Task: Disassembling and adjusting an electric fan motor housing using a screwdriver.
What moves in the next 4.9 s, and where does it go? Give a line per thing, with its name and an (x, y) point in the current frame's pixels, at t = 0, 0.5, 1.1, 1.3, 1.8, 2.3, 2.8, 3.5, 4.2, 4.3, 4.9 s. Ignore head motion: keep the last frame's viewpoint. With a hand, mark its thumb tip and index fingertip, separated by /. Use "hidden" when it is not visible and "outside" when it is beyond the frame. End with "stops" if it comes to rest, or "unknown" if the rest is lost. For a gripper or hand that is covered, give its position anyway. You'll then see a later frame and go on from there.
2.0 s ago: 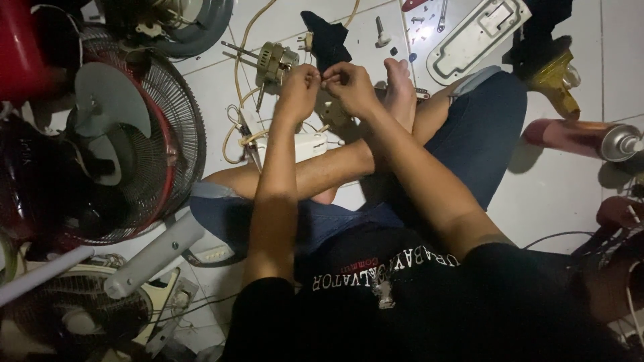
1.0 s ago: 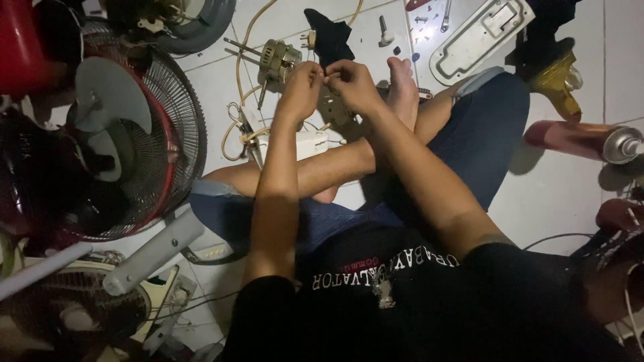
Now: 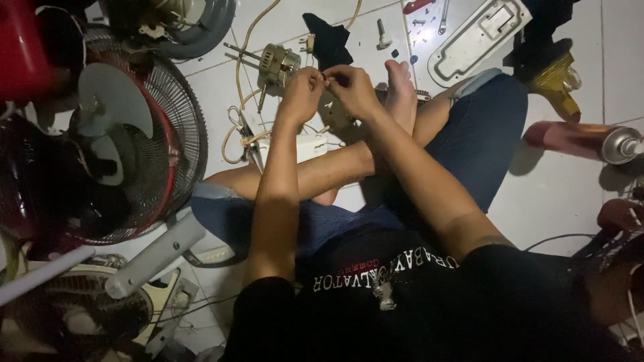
left hand: (319, 81)/(322, 84) (320, 81)/(322, 84) (322, 85)/(326, 80) (317, 85)/(327, 78) (317, 86)/(329, 69) (316, 82)/(325, 64) (322, 86)/(326, 69) (324, 83)/(328, 70) (322, 74)/(325, 77) (320, 73)/(323, 78) (323, 71)/(328, 76)
right hand: (329, 84)/(325, 78) (332, 90)/(329, 82) (331, 87)/(338, 72) (334, 89)/(338, 73) (336, 88)/(341, 74) (334, 84)/(331, 75) (338, 75)/(332, 76) (334, 77)/(330, 75) (335, 76)/(331, 71) (333, 77)/(331, 72) (334, 80)/(330, 77)

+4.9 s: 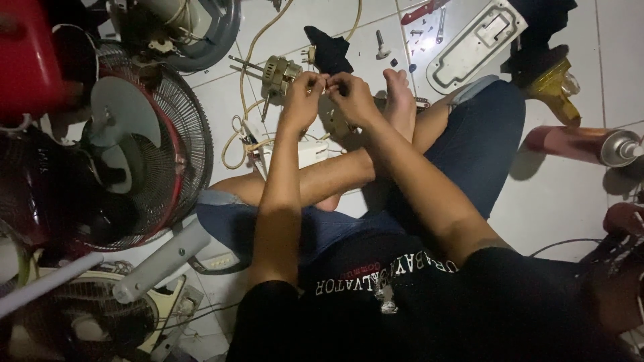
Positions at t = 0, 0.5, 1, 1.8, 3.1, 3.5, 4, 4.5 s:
left hand: (320, 81)/(326, 85) (318, 88)/(322, 71) (323, 82)/(323, 84) (306, 80)/(310, 90) (317, 87)/(303, 77) (318, 97)/(318, 71) (323, 87)/(324, 86) (321, 88)/(324, 90)

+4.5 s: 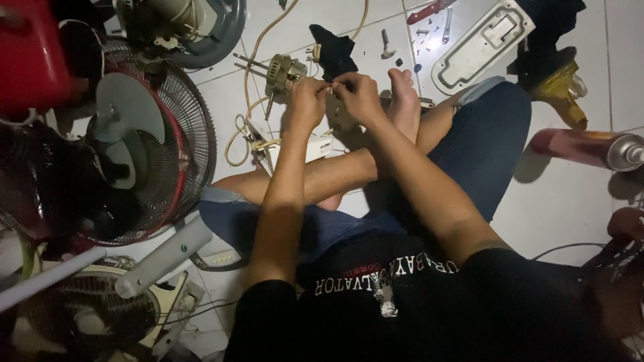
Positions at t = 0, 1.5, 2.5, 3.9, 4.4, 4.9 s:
left hand: (326, 87)/(329, 88) (325, 90)/(327, 80) (327, 90)/(329, 83) (326, 79)/(327, 79) (322, 78)/(325, 74) (324, 76)/(324, 72)
right hand: (338, 84)/(336, 84) (339, 77)/(334, 72) (342, 71)/(341, 78) (337, 81)/(337, 84) (342, 80)/(342, 85) (344, 83)/(336, 81)

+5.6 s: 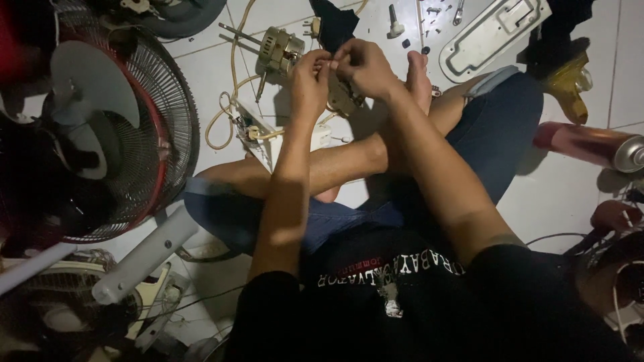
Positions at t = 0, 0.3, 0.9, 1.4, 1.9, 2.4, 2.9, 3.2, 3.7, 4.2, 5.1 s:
small black tape scrap: hidden hidden hidden hidden hidden hidden hidden (339, 46) (354, 32) (350, 31) outside
right hand: (336, 67)/(338, 62) (339, 63)/(336, 70) (344, 66)/(339, 66) (341, 66)/(341, 67) (334, 68)/(341, 63) (341, 62)/(342, 64) (338, 62)/(340, 62) (343, 50)/(339, 43) (361, 34)/(358, 19) (352, 32)/(353, 33) (338, 63)/(338, 63)

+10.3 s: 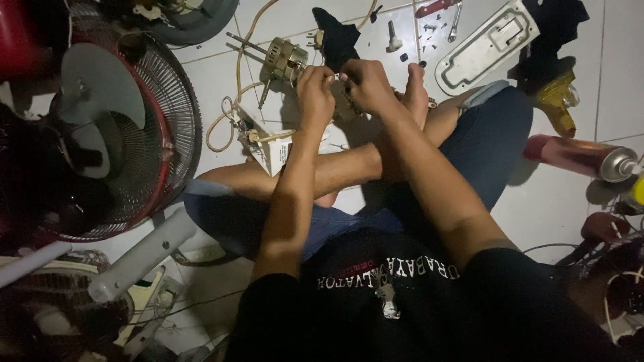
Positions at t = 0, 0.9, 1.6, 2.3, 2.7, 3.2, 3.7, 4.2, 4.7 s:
left hand: (328, 83)/(332, 78) (328, 80)/(332, 79) (326, 81)/(330, 79) (329, 78)/(330, 75) (329, 81)/(332, 78) (328, 80)/(331, 77) (329, 85)/(334, 80) (327, 81)/(329, 79) (318, 70)/(319, 62)
right hand: (349, 80)/(345, 77) (347, 82)/(342, 76) (346, 79)/(342, 75) (345, 80)/(341, 76) (348, 81)/(342, 77) (343, 79)/(340, 76) (347, 78)/(343, 74) (347, 82)/(342, 78) (347, 71)/(347, 63)

